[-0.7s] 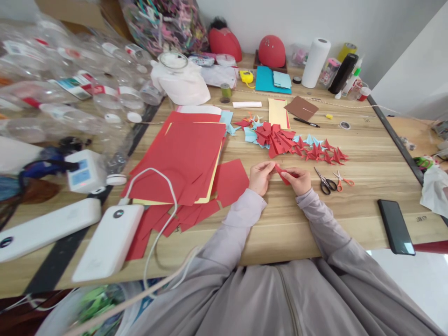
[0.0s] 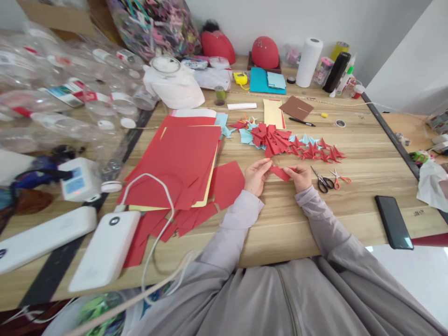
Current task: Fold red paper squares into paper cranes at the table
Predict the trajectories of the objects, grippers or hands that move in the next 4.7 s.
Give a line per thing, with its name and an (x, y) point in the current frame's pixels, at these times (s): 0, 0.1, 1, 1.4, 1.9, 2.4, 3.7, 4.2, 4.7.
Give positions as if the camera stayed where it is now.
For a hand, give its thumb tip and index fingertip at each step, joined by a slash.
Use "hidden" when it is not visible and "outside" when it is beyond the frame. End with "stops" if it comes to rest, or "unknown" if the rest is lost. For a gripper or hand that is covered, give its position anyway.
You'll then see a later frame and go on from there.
red folded paper piece: (279, 173) (282, 175) (281, 164) (285, 164) stops
left hand: (272, 164)/(270, 161) (279, 170)/(274, 165) (273, 164)/(270, 163) (278, 171)/(276, 164) (278, 172)/(276, 169) (282, 172)/(279, 169) (279, 171)/(279, 169) (278, 170)/(277, 169) (278, 170)/(276, 167)
right hand: (283, 169)/(285, 169) (283, 169)/(285, 169) (283, 168)/(282, 173) (286, 167)/(285, 165) (281, 174)/(289, 156) (282, 172)/(285, 166) (278, 172)/(281, 170) (279, 172)/(280, 171) (279, 170)/(279, 167)

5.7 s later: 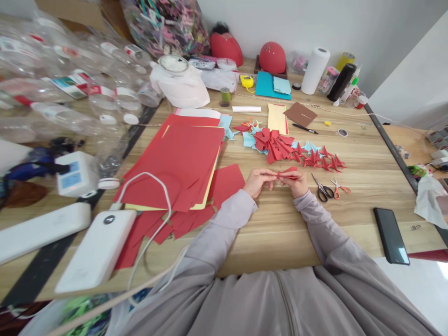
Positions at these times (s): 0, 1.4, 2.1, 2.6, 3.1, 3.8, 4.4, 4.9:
left hand: (278, 178)/(277, 175) (274, 174)/(276, 171) (274, 173)/(277, 171) (274, 172)/(275, 167) (275, 172)/(274, 170) (278, 175)/(279, 166) (278, 176)/(279, 172) (281, 178)/(282, 174)

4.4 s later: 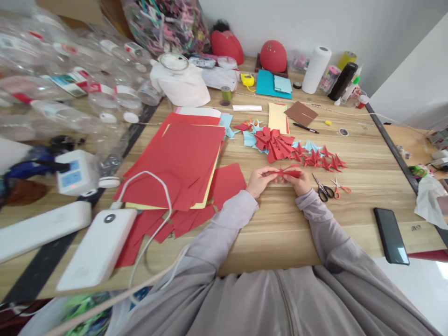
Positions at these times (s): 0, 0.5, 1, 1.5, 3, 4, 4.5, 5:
left hand: (279, 175)/(279, 171) (281, 177)/(283, 173) (278, 174)/(277, 171) (278, 177)/(276, 175) (277, 173)/(267, 169) (282, 178)/(282, 174) (280, 177)/(280, 175) (281, 176)/(278, 175)

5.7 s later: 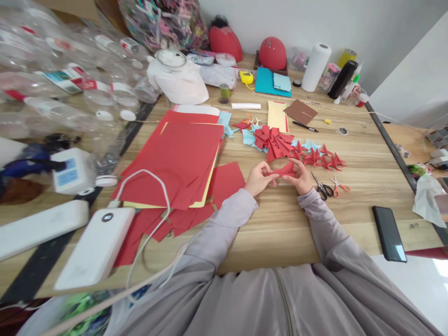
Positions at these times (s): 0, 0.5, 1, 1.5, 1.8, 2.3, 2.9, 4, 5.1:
red folded paper piece: (285, 170) (287, 172) (286, 172) (282, 179) (282, 181) (281, 185) (284, 186) stops
left hand: (281, 175)/(268, 172) (282, 177)/(271, 174) (282, 176)/(272, 170) (277, 171)/(272, 167) (280, 175)/(274, 170) (280, 178)/(274, 173) (282, 175)/(278, 173) (281, 172)/(277, 176) (276, 171)/(278, 170)
right hand: (284, 177)/(289, 159) (281, 179)/(286, 162) (282, 174)/(287, 164) (281, 178)/(284, 168) (281, 175)/(281, 173) (278, 181)/(281, 179) stops

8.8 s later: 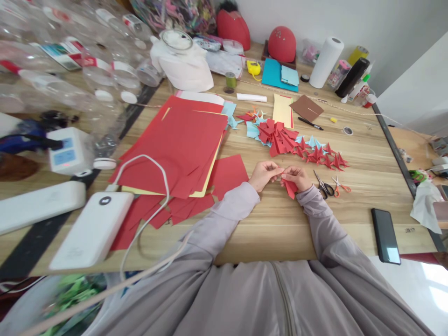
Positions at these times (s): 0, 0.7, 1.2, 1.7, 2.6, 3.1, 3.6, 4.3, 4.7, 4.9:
red folded paper piece: (290, 186) (289, 185) (288, 185) (288, 185) (288, 186) (285, 177) (288, 173) (290, 167) (288, 165) (286, 166)
left hand: (286, 169)/(278, 173) (281, 162)/(282, 163) (280, 165)/(279, 164) (278, 161)/(278, 160) (281, 167)/(280, 165) (279, 164)/(275, 158) (282, 168)/(279, 162) (283, 169)/(280, 169) (285, 176)/(282, 176) (285, 177)/(281, 178)
right hand: (282, 176)/(284, 176) (282, 175)/(284, 176) (281, 176)/(283, 177) (281, 176)/(283, 177) (280, 177)/(281, 177) (282, 175)/(282, 170) (288, 169)/(287, 168) (283, 172)/(283, 169) stops

